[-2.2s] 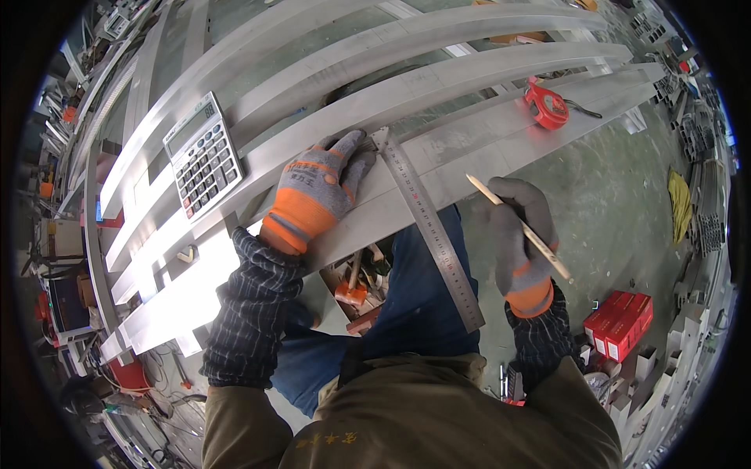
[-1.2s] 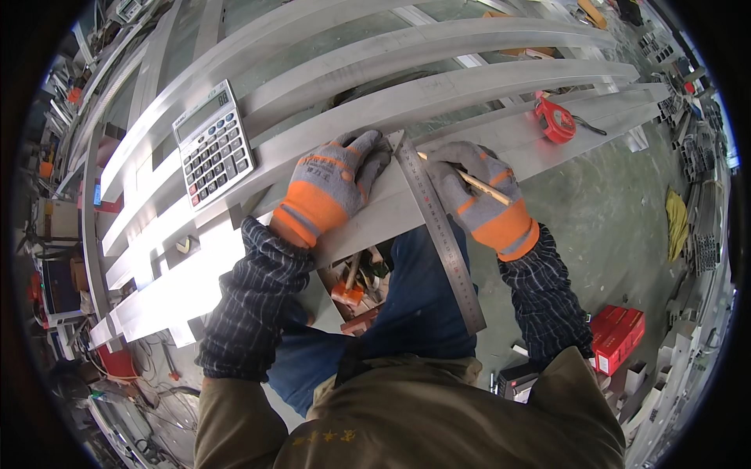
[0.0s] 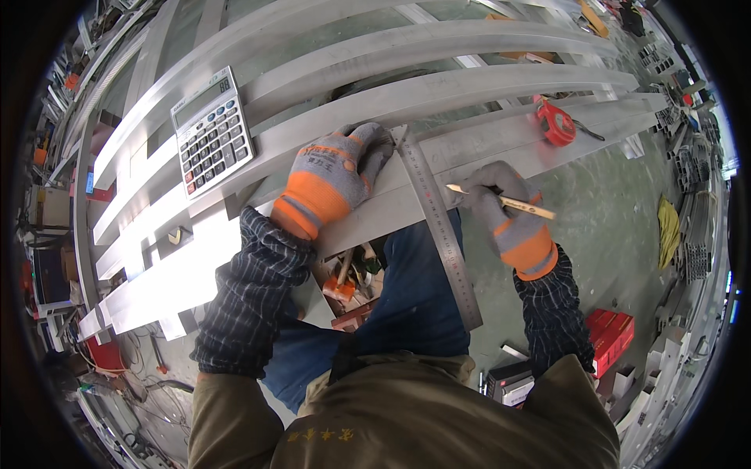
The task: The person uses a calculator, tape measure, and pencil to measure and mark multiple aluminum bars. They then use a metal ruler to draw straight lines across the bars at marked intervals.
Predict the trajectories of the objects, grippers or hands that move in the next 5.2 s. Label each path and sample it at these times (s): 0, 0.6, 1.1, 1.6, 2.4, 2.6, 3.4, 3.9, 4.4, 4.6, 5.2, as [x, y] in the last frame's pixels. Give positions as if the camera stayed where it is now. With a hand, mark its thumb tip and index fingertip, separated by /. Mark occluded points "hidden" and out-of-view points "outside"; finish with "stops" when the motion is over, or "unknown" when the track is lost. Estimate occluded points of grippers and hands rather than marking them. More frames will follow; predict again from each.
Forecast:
steel try square ruler: [438, 219] [404, 231] [401, 233] [405, 232] [408, 232] [408, 233] [410, 233] [361, 251] [375, 246] stops
wooden pencil: [502, 200] [520, 255] [494, 254] [463, 202] [443, 182] [435, 181] [480, 249] [431, 323] [457, 275] [443, 239] [394, 195]
left hand: [378, 156]/[373, 136] [343, 161]/[342, 138] [343, 167]/[340, 138] [348, 166]/[344, 143] [349, 169]/[345, 141] [348, 169]/[345, 140] [347, 162]/[342, 138] [306, 178]/[290, 162] [316, 181]/[301, 158] [315, 180]/[309, 150] [314, 185]/[311, 148]
right hand: [478, 188]/[476, 189] [505, 238]/[496, 225] [472, 241]/[467, 220] [440, 191]/[433, 176] [421, 174]/[414, 163] [412, 178]/[406, 162] [450, 243]/[444, 231] [405, 301]/[393, 280] [428, 257]/[421, 239] [414, 228]/[414, 207] [374, 191]/[367, 177]

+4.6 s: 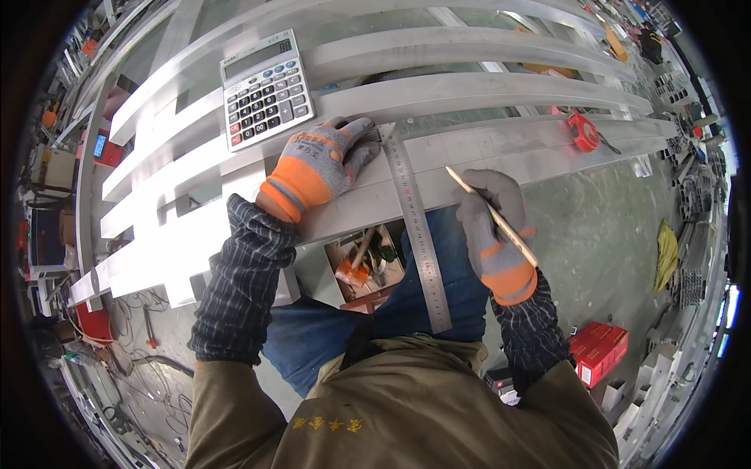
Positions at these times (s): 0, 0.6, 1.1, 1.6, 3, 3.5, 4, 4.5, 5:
steel try square ruler: [417, 223] [419, 222] [420, 221] [400, 226] [370, 229] [370, 230] [374, 230] [388, 230] [389, 227]
wooden pencil: [493, 215] [449, 172] [471, 209] [456, 287] [443, 211] [436, 215] [435, 216] [442, 213] [442, 213]
left hand: [367, 151]/[362, 122] [364, 156]/[365, 120] [369, 152]/[365, 122] [354, 149]/[339, 133] [325, 160]/[327, 133] [328, 161]/[327, 135] [329, 165]/[326, 134] [334, 168]/[331, 132] [333, 174]/[333, 128]
right hand: [468, 202]/[469, 183] [430, 166]/[426, 152] [448, 211]/[445, 200] [431, 270]/[419, 249] [422, 195]/[417, 174] [416, 194]/[414, 179] [419, 194]/[417, 182] [422, 190]/[421, 188] [421, 191]/[422, 186]

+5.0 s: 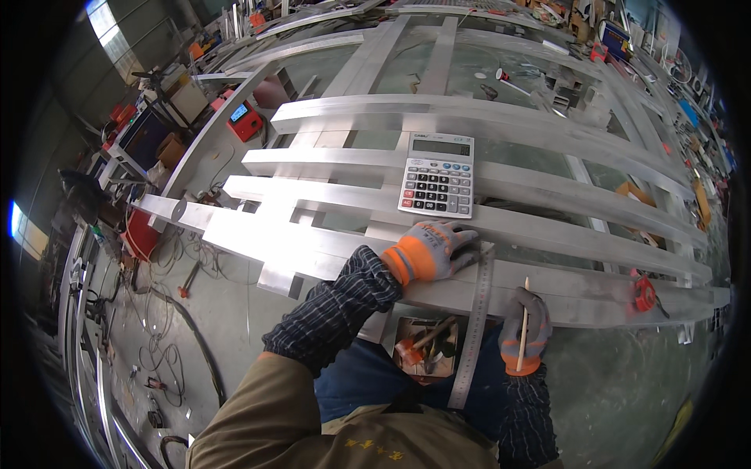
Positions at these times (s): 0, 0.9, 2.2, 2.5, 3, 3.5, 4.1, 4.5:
steel try square ruler: [478, 322] [474, 324] [466, 319] stops

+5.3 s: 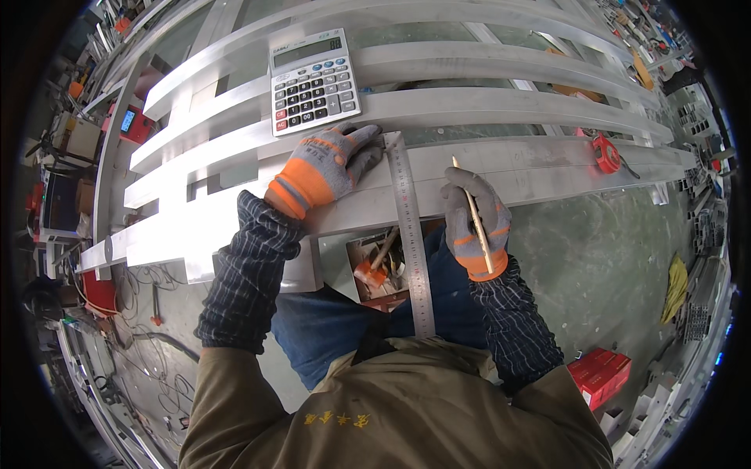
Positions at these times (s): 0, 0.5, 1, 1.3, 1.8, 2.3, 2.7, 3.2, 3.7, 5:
steel try square ruler: [412, 231] [413, 231] [413, 230] [414, 229] [416, 230] [417, 228] [376, 235] [382, 235] [383, 234] [389, 235]
wooden pencil: [474, 215] [474, 211] [461, 194] [450, 183] [446, 181] [482, 252] [418, 314] [435, 296] [443, 240] [416, 191]
left hand: [363, 156]/[372, 124] [371, 156]/[369, 134] [374, 156]/[367, 135] [371, 155]/[372, 132] [370, 157]/[370, 130] [378, 154]/[372, 132] [344, 164]/[340, 138] [346, 164]/[338, 138] [347, 162]/[342, 136] [350, 159]/[344, 136]
right hand: [454, 195]/[452, 177] [455, 191]/[453, 173] [440, 183]/[442, 165] [432, 179]/[432, 163] [431, 177]/[426, 167] [453, 254]/[448, 237] [385, 301]/[391, 269] [414, 281]/[414, 251] [428, 221]/[419, 197] [397, 185]/[393, 178]

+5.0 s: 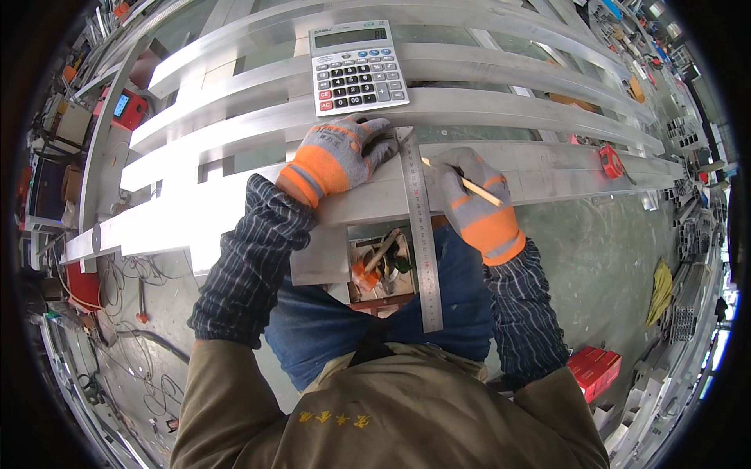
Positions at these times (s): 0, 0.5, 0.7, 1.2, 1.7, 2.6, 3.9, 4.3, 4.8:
steel try square ruler: [422, 226] [422, 224] [414, 226] [376, 231] [384, 231] stops
wooden pencil: [462, 182] [489, 260] [462, 295] [458, 274] [456, 181] [453, 179] [422, 178] [423, 179] [460, 249]
left hand: [391, 148]/[380, 126] [391, 148]/[379, 127] [382, 147]/[368, 127] [354, 155]/[339, 133] [351, 154]/[348, 128] [346, 154]/[349, 126] [344, 153]/[349, 126] [353, 153]/[348, 127] [355, 152]/[348, 127]
right hand: [444, 176]/[441, 168] [468, 253]/[460, 236] [438, 278]/[431, 257] [441, 257]/[435, 232] [431, 166]/[421, 153] [434, 165]/[426, 152] [402, 171]/[402, 158] [403, 176]/[401, 165] [435, 247]/[432, 238]

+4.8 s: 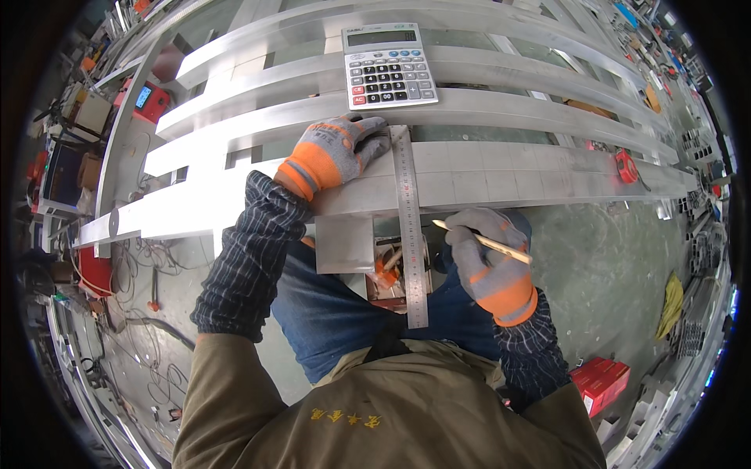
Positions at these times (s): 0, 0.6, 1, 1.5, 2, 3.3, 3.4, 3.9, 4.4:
steel try square ruler: [411, 223] [358, 226] [368, 226] [374, 225] [366, 227] [377, 227] stops
wooden pencil: [482, 240] [401, 296] [457, 233] [449, 173] [448, 175] [444, 176] stops
left hand: [383, 145]/[376, 122] [333, 144]/[325, 120] [345, 149]/[336, 125] [350, 149]/[340, 127] [343, 155]/[340, 131] [340, 151]/[351, 124] stops
right hand: [459, 237]/[456, 228] [382, 293]/[374, 268] [432, 220]/[424, 205] [430, 162]/[419, 148] [433, 163]/[420, 146] [424, 160]/[418, 145] stops

